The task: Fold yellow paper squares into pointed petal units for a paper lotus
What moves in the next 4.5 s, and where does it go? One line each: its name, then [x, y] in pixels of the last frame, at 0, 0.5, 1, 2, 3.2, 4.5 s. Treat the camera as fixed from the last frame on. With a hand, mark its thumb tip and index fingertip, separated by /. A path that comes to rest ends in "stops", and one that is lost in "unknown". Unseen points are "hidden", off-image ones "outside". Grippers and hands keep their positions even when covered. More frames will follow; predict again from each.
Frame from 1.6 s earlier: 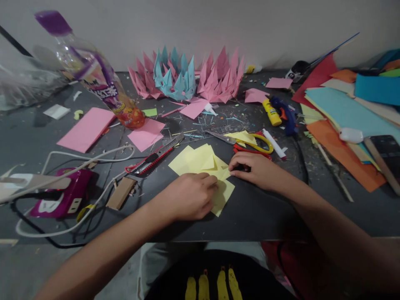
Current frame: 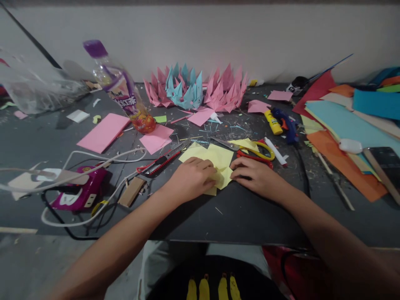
folded yellow paper petal: [223, 176] [223, 176] [222, 181] [234, 158] [224, 174] [220, 171]
left hand: [215, 182]/[215, 176] [225, 196]/[217, 177] [218, 179]/[217, 172] [223, 171]/[229, 167] [215, 178]/[220, 181] [216, 196]/[219, 191]
right hand: [234, 176]/[230, 182] [233, 178]/[230, 181] [233, 177]/[228, 181] [232, 172]/[226, 168] [233, 182]/[228, 185] [228, 176]/[229, 179]

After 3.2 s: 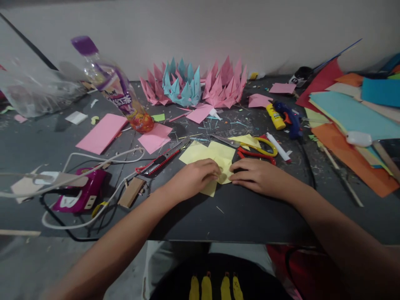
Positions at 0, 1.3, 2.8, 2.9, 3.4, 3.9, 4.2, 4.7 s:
left hand: [216, 176]/[220, 179] [216, 195]/[220, 190] [214, 197]/[218, 193] [216, 196]/[221, 190] [222, 196]/[227, 184] [222, 196]/[226, 185] stops
right hand: [234, 180]/[229, 183] [228, 174]/[230, 177] [234, 175]/[232, 175] [233, 175]/[231, 174] [230, 173]/[230, 174] [230, 173]/[231, 175] [230, 173]/[230, 175] [235, 173]/[232, 174]

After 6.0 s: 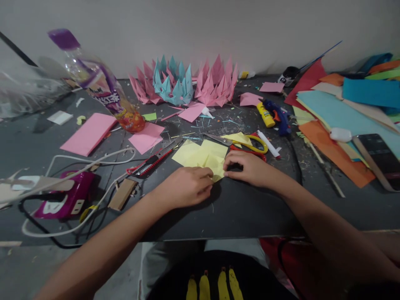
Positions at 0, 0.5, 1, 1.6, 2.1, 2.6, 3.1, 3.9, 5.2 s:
folded yellow paper petal: [215, 167] [215, 168] [213, 167] [206, 181] [213, 192] [218, 188] stops
left hand: [210, 188]/[210, 187] [207, 178]/[213, 174] [207, 181]/[206, 183] [209, 170]/[210, 169] [207, 179]/[215, 179] [205, 181]/[209, 180] [208, 177]/[212, 178] [207, 180]/[207, 181] [210, 182]/[209, 182]
right hand: [224, 173]/[225, 172] [223, 173]/[220, 174] [220, 184]/[215, 183] [221, 181]/[216, 186] [220, 185]/[218, 184] [218, 175]/[216, 175] [222, 176]/[218, 180] [224, 179]/[219, 182] [228, 176]/[229, 182]

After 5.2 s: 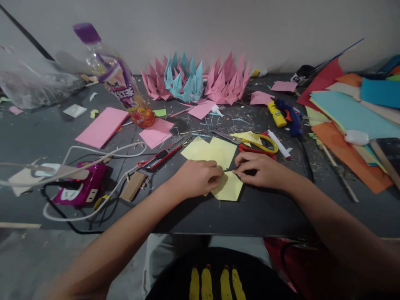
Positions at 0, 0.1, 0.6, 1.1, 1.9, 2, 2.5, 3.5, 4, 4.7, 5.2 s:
folded yellow paper petal: [227, 186] [227, 185] [226, 186] [224, 183] [223, 183] [222, 183] [223, 184] [224, 183] [225, 181] [226, 180] [220, 176]
left hand: [218, 179]/[217, 179] [216, 179]/[219, 177] [214, 182]/[207, 181] [212, 174]/[210, 177] [214, 176]/[217, 175] [214, 177]/[216, 175] [217, 176]/[214, 177] [214, 178]/[221, 171] [222, 197]/[222, 191] [221, 191]/[221, 191] [216, 214]/[226, 194]
right hand: [237, 174]/[237, 179] [237, 174]/[236, 179] [231, 175]/[231, 175] [230, 176]/[227, 175] [228, 173]/[225, 176] [228, 174]/[225, 177] [231, 179]/[226, 180] [238, 186]/[233, 184] [240, 185]/[229, 186] [234, 189]/[231, 191] [226, 187]/[229, 187]

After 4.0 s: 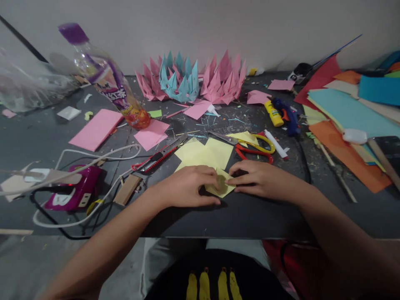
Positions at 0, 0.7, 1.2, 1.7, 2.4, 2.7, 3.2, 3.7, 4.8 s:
left hand: [217, 199]/[218, 193] [217, 193]/[217, 194] [212, 217]/[222, 197] [218, 221]/[223, 196] [211, 191]/[215, 191] [210, 181]/[212, 176] [211, 183]/[209, 176] [208, 182]/[213, 181] [214, 195]/[214, 194]
right hand: [236, 187]/[226, 188] [230, 191]/[227, 194] [222, 189]/[225, 189] [222, 182]/[225, 181] [232, 184]/[225, 190] [233, 181]/[229, 187] [229, 181]/[224, 176] [232, 179]/[222, 180] [230, 194]/[223, 197]

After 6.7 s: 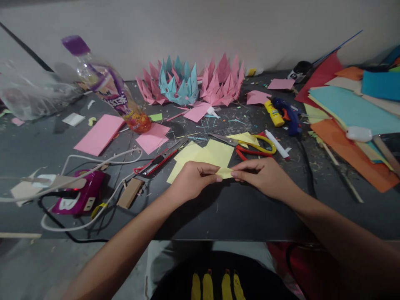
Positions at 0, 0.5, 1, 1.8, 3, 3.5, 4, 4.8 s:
left hand: [222, 180]/[225, 173] [216, 181]/[220, 183] [218, 189]/[218, 186] [219, 199]/[224, 175] [215, 175]/[216, 176] [217, 178]/[219, 180] [220, 184]/[221, 183] [214, 190]/[222, 185]
right hand: [232, 174]/[228, 175] [228, 178]/[226, 179] [227, 193]/[223, 190] [234, 180]/[231, 180] [228, 175]/[221, 174] [229, 174]/[223, 179] [233, 181]/[223, 183] [236, 183]/[225, 183]

